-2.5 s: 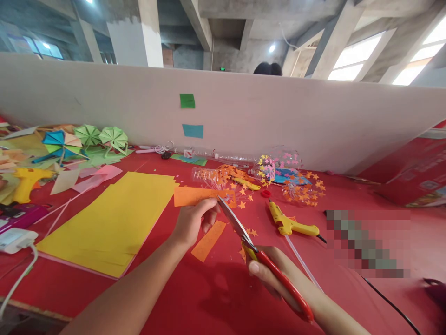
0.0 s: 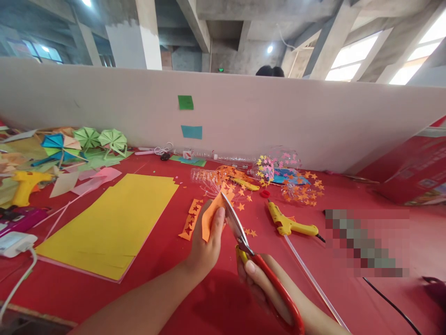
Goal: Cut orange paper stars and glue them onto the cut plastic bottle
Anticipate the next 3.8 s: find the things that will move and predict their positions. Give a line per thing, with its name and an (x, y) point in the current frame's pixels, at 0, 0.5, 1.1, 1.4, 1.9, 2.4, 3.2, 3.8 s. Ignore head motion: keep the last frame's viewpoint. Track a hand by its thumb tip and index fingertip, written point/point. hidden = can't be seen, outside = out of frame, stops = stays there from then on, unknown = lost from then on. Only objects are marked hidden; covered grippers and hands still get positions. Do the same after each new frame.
orange paper strip: (210, 214) (210, 214) (207, 215) (198, 201) (196, 189) (199, 181) stops
left hand: (222, 211)/(219, 203) (222, 209)/(225, 206) (223, 207)/(226, 221) (212, 201)/(217, 214) (213, 197)/(214, 207) (211, 197)/(213, 202) (211, 199)/(212, 203) (210, 199)/(210, 205)
right hand: (244, 259)/(250, 287) (243, 255)/(252, 284) (242, 254)/(257, 280) (240, 251)/(259, 278) (238, 253)/(258, 277) (243, 258)/(259, 279) (239, 254)/(261, 277) (236, 255)/(261, 275)

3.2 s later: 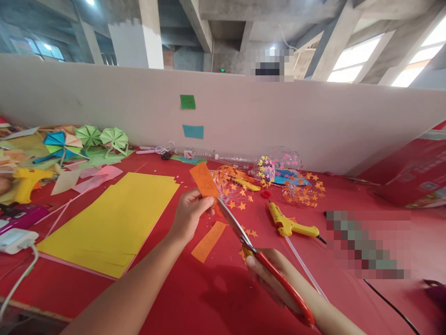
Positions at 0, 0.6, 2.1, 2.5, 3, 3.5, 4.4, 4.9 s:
orange paper strip: (205, 181) (205, 182) (199, 198) (200, 190) (217, 180) (220, 182) (211, 182) (216, 182)
left hand: (213, 198)/(213, 202) (212, 198)/(212, 204) (218, 205)/(216, 223) (217, 203)/(215, 220) (210, 194)/(209, 202) (211, 196)/(210, 205) stops

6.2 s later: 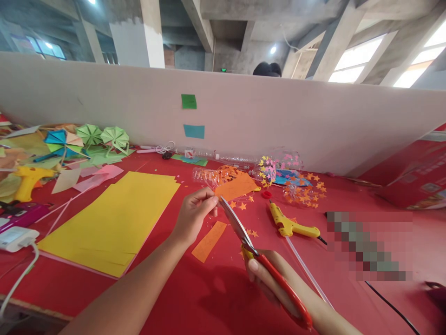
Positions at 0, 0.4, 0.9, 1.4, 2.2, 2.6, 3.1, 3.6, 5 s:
orange paper strip: (235, 187) (235, 187) (234, 187) (230, 185) (223, 181) (221, 181) (222, 182) (237, 193) (239, 210)

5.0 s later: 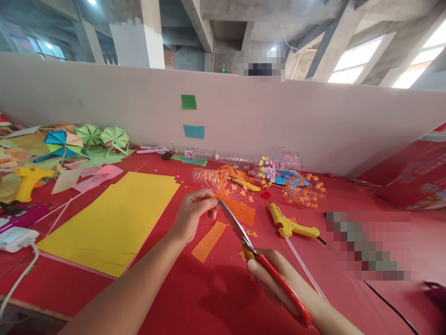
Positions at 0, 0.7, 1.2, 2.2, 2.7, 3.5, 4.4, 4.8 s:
red-handled scissors: (253, 249) (253, 249) (252, 249) (252, 250) (252, 249) (252, 250) (272, 234) (278, 230)
orange paper strip: (238, 210) (238, 209) (234, 210) (237, 206) (243, 201) (233, 195) (240, 226) (251, 238)
left hand: (216, 201)/(214, 212) (215, 198)/(214, 209) (213, 199)/(211, 210) (215, 199)/(213, 210) (220, 202)/(218, 212) (220, 204)/(222, 210) (225, 209)/(220, 217) (239, 223)/(237, 230)
right hand: (244, 258)/(260, 280) (239, 256)/(263, 276) (238, 258)/(262, 276) (244, 258)/(262, 279) (247, 259)/(263, 282) (244, 254)/(262, 281) (250, 245)/(264, 256) (257, 243)/(275, 253)

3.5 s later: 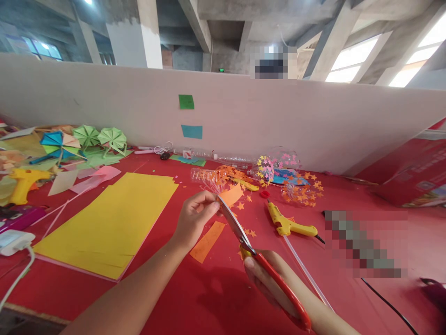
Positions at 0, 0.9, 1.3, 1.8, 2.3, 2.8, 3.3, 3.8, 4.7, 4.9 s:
red-handled scissors: (250, 249) (270, 233) (276, 230) (296, 226) (275, 231) (274, 229) (281, 229) (254, 244) stops
orange paper strip: (231, 195) (238, 226) (249, 238) (257, 228) (238, 225) (246, 248) (244, 237) (216, 202) stops
left hand: (218, 204)/(220, 210) (222, 209)/(218, 217) (237, 223)/(236, 229) (240, 251)/(237, 259) (242, 233)/(243, 237) (252, 250)/(248, 257) (248, 230)/(246, 237) (217, 198)/(216, 207) (221, 201)/(216, 210) (220, 200)/(217, 209)
right hand: (242, 254)/(260, 280) (248, 244)/(262, 256) (255, 242)/(273, 253) (270, 236)/(282, 247) (260, 243)/(270, 250) (258, 240)/(265, 249) (261, 235)/(272, 248) (241, 260)/(260, 272) (240, 259)/(266, 271) (241, 259)/(267, 271)

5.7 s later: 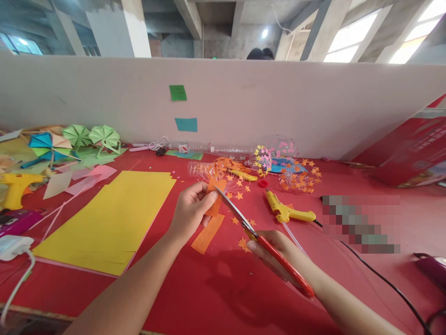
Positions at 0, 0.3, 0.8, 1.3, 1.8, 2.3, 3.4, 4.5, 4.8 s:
orange paper strip: (215, 196) (215, 197) (225, 199) (226, 200) (225, 200) (225, 200) (216, 198) (204, 188) (204, 189)
left hand: (217, 191)/(214, 201) (215, 191)/(214, 201) (218, 196)/(215, 210) (221, 196)/(217, 212) (222, 197)/(217, 214) (220, 197)/(217, 214) (214, 192)/(208, 203) (212, 190)/(211, 198) (213, 191)/(212, 197)
right hand: (240, 249)/(266, 259) (239, 248)/(267, 255) (244, 246)/(263, 265) (241, 245)/(261, 266) (242, 241)/(259, 263) (243, 246)/(262, 267) (238, 243)/(263, 262) stops

